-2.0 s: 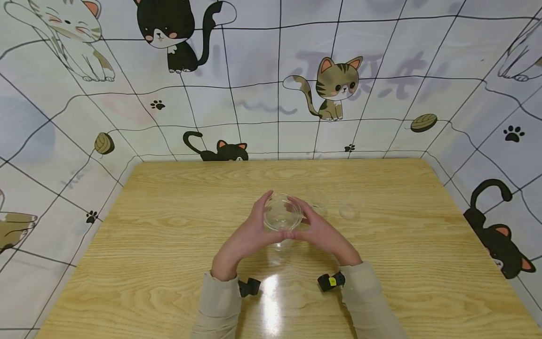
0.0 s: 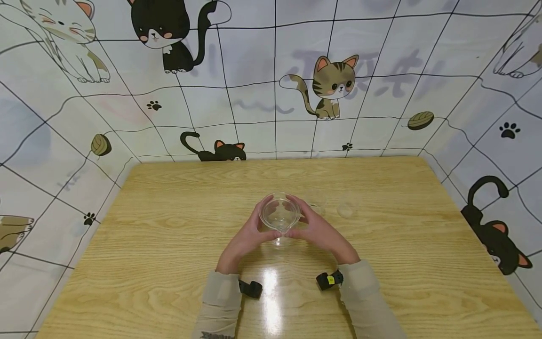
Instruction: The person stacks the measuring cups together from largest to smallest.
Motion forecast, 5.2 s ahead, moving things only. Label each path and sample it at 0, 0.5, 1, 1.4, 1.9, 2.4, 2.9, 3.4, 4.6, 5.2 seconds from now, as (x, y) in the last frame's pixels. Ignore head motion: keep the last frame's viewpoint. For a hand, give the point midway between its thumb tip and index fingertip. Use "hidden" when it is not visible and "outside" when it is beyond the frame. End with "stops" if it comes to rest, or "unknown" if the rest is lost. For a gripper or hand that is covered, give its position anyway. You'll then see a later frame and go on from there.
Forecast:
right hand: (290, 214) (290, 213) (291, 214) (295, 213) (300, 208) (317, 192) (331, 185) (327, 188) (318, 193) (317, 195)

